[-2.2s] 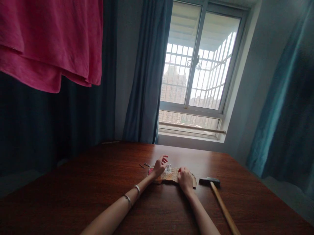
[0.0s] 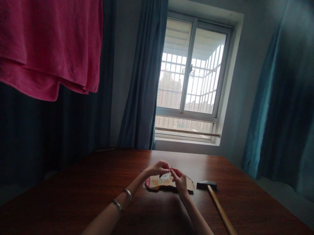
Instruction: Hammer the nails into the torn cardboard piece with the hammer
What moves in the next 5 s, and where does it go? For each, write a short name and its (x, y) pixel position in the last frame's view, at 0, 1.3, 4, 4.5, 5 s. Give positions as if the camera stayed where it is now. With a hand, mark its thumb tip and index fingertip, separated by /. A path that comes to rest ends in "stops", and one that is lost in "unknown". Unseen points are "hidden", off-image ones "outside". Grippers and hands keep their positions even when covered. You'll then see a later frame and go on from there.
wooden-handled hammer: (218, 204) (218, 204) hidden hidden (178, 179)

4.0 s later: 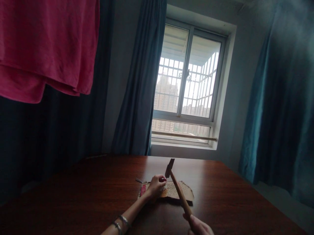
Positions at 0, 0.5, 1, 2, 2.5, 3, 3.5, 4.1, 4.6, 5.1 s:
wooden-handled hammer: hidden hidden (178, 190) (185, 195) (202, 205) (220, 216) (218, 214) (217, 210) stops
left hand: (166, 182)/(167, 182) (166, 182)/(167, 182) (166, 183)/(166, 183) (166, 183)/(166, 183) (166, 183)/(167, 183) (166, 184)/(167, 183) (167, 181)/(167, 175) (141, 180)/(138, 180) (141, 182)/(138, 181) (139, 184)/(137, 179)

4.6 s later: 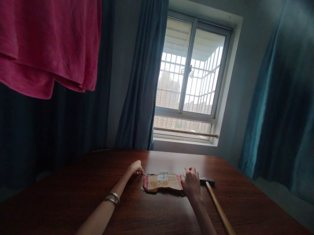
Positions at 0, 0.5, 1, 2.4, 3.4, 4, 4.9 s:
metal nail: (143, 174) (142, 171) (155, 160) (170, 174) (169, 175) stops
left hand: (144, 174)/(141, 173) (142, 175)/(140, 171) (156, 160)/(154, 162) (167, 165)/(166, 167) (168, 170)/(167, 171) stops
right hand: (185, 174)/(185, 171) (175, 172)/(174, 171) (172, 169)/(169, 168) (170, 171)/(169, 171) (170, 173)/(169, 172) (170, 173)/(168, 173) (181, 170)/(180, 168)

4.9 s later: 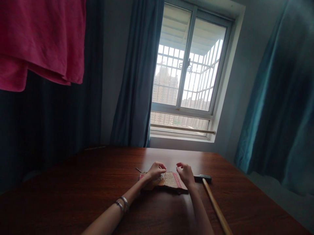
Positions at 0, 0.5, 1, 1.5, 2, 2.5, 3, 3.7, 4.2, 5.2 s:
wooden-handled hammer: (212, 198) (206, 192) (199, 184) (179, 180) (178, 181) (178, 181) (182, 180) (213, 198) stops
metal nail: (138, 170) (138, 170) (138, 170) (138, 170) (138, 170) (138, 170) (138, 170) (138, 170) (138, 170) (142, 164)
left hand: (166, 171)/(166, 170) (166, 171)/(166, 171) (166, 171)/(166, 171) (166, 171)/(166, 171) (166, 172)/(166, 172) (166, 173)/(165, 173) (165, 173)/(165, 174) (163, 163)/(163, 163) (138, 170)/(135, 171) (144, 165)/(142, 166)

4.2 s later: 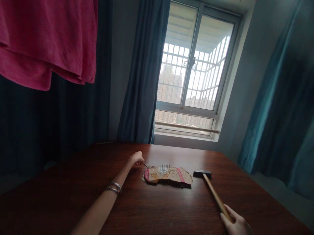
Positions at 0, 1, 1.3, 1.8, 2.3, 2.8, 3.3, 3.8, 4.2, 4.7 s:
metal nail: (145, 164) (148, 158) (162, 151) (172, 158) (171, 165) (170, 167) stops
left hand: (144, 164)/(141, 164) (149, 159)/(147, 160) (162, 150)/(161, 152) (173, 158)/(172, 159) (171, 161)/(170, 163) (171, 165)/(171, 165) (170, 167)/(171, 166) stops
right hand: (224, 213)/(224, 207) (201, 183)/(198, 178) (175, 159)/(173, 159) (173, 156)/(171, 156) (172, 162)/(170, 162) (171, 163)/(170, 164) (170, 164)/(169, 165) (170, 164)/(169, 166) (191, 165)/(190, 162) (218, 207)/(220, 206)

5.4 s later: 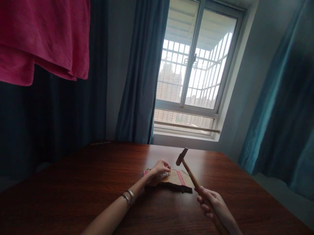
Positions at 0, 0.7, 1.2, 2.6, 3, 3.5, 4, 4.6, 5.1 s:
wooden-handled hammer: (193, 180) (184, 179) (184, 179) (183, 180) (199, 177) (212, 187) (211, 192) stops
left hand: (170, 171)/(170, 170) (170, 171)/(171, 170) (170, 171)/(170, 171) (170, 171)/(169, 172) (167, 163)/(167, 160) (156, 175)/(156, 167) (153, 185)/(154, 170) (151, 188)/(155, 172) (159, 182)/(161, 169)
right hand: (200, 187)/(197, 193) (189, 183)/(188, 192) (189, 183)/(188, 191) (188, 184)/(188, 193) (203, 192)/(200, 191) (220, 205)/(215, 201) (219, 209)/(216, 203) (221, 212)/(218, 205) (184, 177)/(181, 171)

